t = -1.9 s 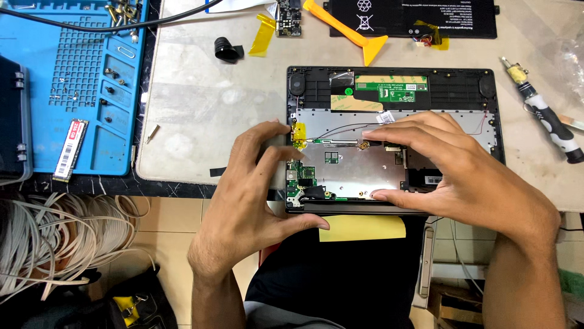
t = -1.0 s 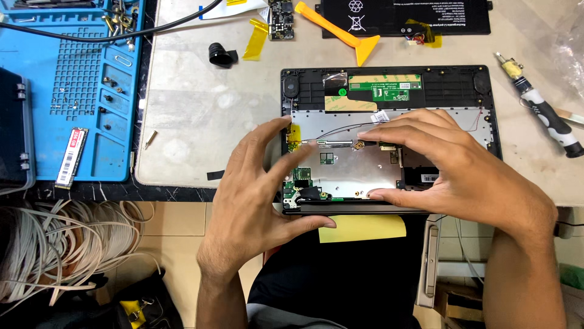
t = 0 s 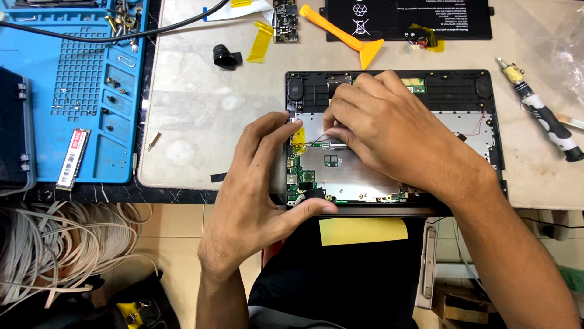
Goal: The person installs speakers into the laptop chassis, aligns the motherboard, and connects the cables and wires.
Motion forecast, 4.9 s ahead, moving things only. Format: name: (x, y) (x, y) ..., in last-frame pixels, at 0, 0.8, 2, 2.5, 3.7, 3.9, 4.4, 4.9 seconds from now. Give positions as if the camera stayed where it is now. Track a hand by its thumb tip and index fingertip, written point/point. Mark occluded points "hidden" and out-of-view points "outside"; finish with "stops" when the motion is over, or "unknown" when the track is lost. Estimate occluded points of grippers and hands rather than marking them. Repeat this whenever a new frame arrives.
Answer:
motherboard with silver shield: (351, 174) (351, 174) (351, 174) (351, 174) (351, 174) (351, 174) (351, 174) (373, 181)
thin black antenna wire: (324, 135) (321, 137) (335, 139) (345, 131) (345, 126) (337, 128) (341, 124) (352, 115)
left hand: (337, 211)/(299, 123) (327, 204)/(297, 137) (293, 138)/(300, 141) (302, 144)/(303, 138) (305, 134)/(304, 138) (305, 133)/(305, 136) (305, 132)/(306, 136) (387, 202)/(389, 166)
right hand: (329, 132)/(332, 125) (324, 139)/(329, 131) (344, 148)/(340, 141) (361, 146)/(354, 138) (362, 139)/(356, 135) (350, 143)/(342, 134) (361, 134)/(353, 128) (426, 176)/(407, 154)

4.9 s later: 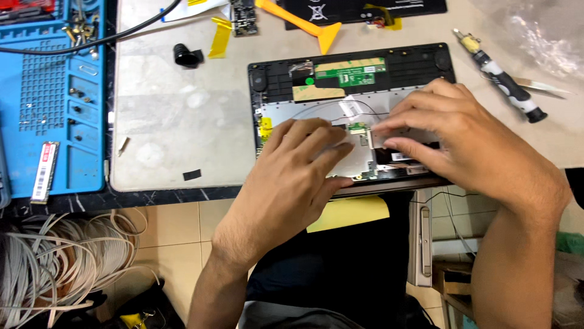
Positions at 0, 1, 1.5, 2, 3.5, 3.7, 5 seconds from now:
motherboard with silver shield: (342, 163) (353, 160) (355, 162) (350, 161) (326, 155) (323, 156) (318, 158)
left hand: (353, 181)/(351, 145) (379, 177)/(381, 128) (380, 178)/(383, 128) (368, 179)/(372, 129) (334, 179)/(326, 145) (338, 189)/(327, 148) (301, 194)/(286, 135)
right hand: (390, 152)/(372, 133) (407, 170)/(385, 161) (422, 176)/(390, 180) (419, 168)/(403, 178) (367, 161)/(355, 131) (356, 163)/(344, 129) (342, 171)/(328, 136)

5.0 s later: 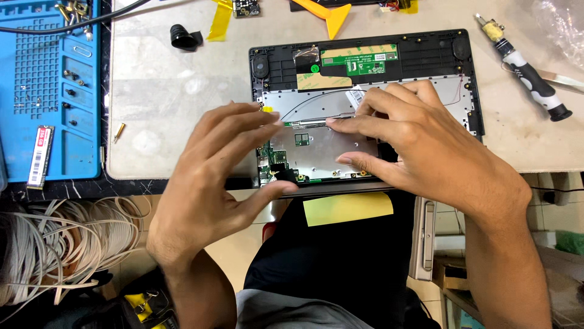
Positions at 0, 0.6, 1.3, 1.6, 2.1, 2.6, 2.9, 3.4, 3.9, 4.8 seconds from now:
motherboard with silver shield: (320, 150) (326, 150) (338, 150) (351, 160) stops
thin black antenna wire: (324, 93) (324, 93) (324, 93) (324, 93) (324, 93) (324, 93) (324, 93) (324, 93) (392, 108) (410, 109)
left hand: (298, 189)/(284, 126) (338, 201)/(322, 149) (350, 196)/(332, 146) (352, 197)/(333, 150) (340, 208)/(333, 157) (343, 207)/(332, 165) (355, 209)/(341, 162) (419, 158)/(416, 129) (426, 126)/(416, 113) (439, 121)/(433, 120)
right hand: (344, 166)/(330, 127) (371, 164)/(361, 119) (371, 117)/(374, 104) (365, 109)/(372, 102) (369, 96)/(382, 97) (350, 123)/(357, 111) (377, 116)/(378, 106) (460, 106)/(460, 98) (527, 113)/(541, 87) (438, 135)/(443, 113)

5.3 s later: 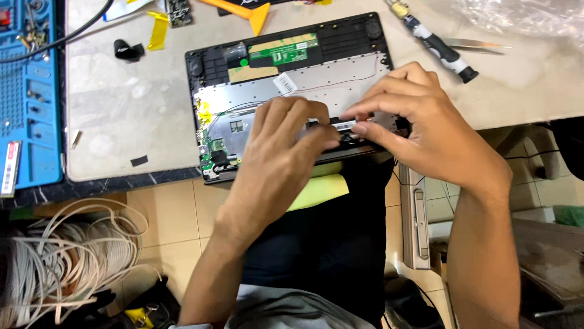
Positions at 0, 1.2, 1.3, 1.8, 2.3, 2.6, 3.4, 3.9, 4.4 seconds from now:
thin black antenna wire: (315, 111) (301, 94) (301, 97) (303, 90) (303, 98) (302, 99) (305, 100) (307, 97) (306, 105)
left hand: (333, 133)/(330, 136) (245, 113)/(248, 100) (252, 112)/(257, 104) (302, 146)/(267, 101) (296, 157)/(271, 102) (297, 157)/(269, 101) (294, 155)/(274, 101) (307, 163)/(277, 102) (321, 164)/(291, 98)
right hand: (354, 132)/(339, 120) (341, 133)/(341, 136) (340, 139)/(342, 141) (335, 115)/(346, 130) (336, 122)/(347, 133) (339, 126)/(351, 141) (339, 122)/(356, 130) (337, 120)/(356, 127) (327, 143)/(348, 149)

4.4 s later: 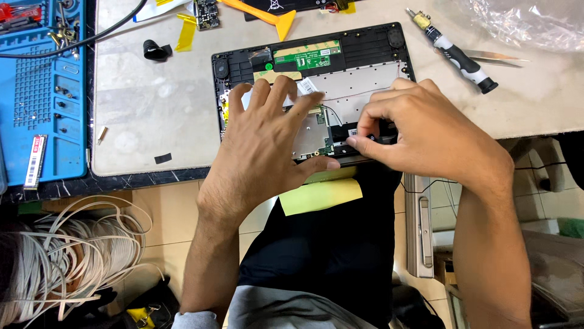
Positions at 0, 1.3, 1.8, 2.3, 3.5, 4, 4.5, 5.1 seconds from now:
thin black antenna wire: (330, 108) (304, 102) (297, 100) (297, 103) (294, 104) (300, 104) (302, 103) (308, 103)
left hand: (344, 165)/(318, 100) (237, 112)/(244, 106) (247, 120)/(248, 110) (232, 119)/(241, 112) (214, 119)/(237, 106) (242, 117)/(252, 100) (247, 121)/(265, 108) (291, 126)/(279, 102)
right hand: (350, 145)/(369, 152) (355, 154)/(364, 158) (355, 153)/(365, 158) (356, 152)/(364, 154) (367, 142)/(379, 149) (370, 140)/(383, 147) (374, 141)/(386, 148) (378, 142)/(384, 148)

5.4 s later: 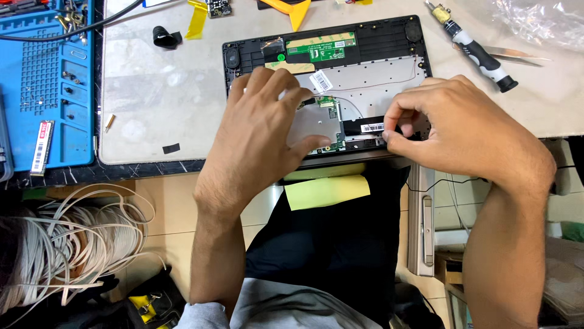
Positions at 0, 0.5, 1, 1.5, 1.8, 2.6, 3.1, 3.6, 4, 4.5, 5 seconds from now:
thin black antenna wire: (330, 97) (341, 97) (346, 103) (350, 102) (351, 104) (350, 106) (351, 106) (352, 105) (352, 105) (352, 109) (374, 138)
left hand: (331, 142)/(307, 96) (355, 160)/(327, 98) (344, 150)/(336, 97) (344, 151)/(339, 97) (343, 149)/(340, 96) (343, 149)/(341, 95) (343, 150)/(342, 95) (344, 149)/(342, 94) (344, 150)/(341, 95) (360, 147)/(350, 93) (373, 135)/(368, 126)
right hand: (392, 136)/(401, 146) (393, 129)/(401, 140) (386, 138)/(396, 150) (390, 130)/(396, 134) (392, 139)/(395, 138) (383, 138)/(388, 144) (382, 136)/(387, 135) (385, 139)/(382, 137) (384, 141)/(394, 130) (385, 141)/(393, 134) (391, 133)/(394, 137)

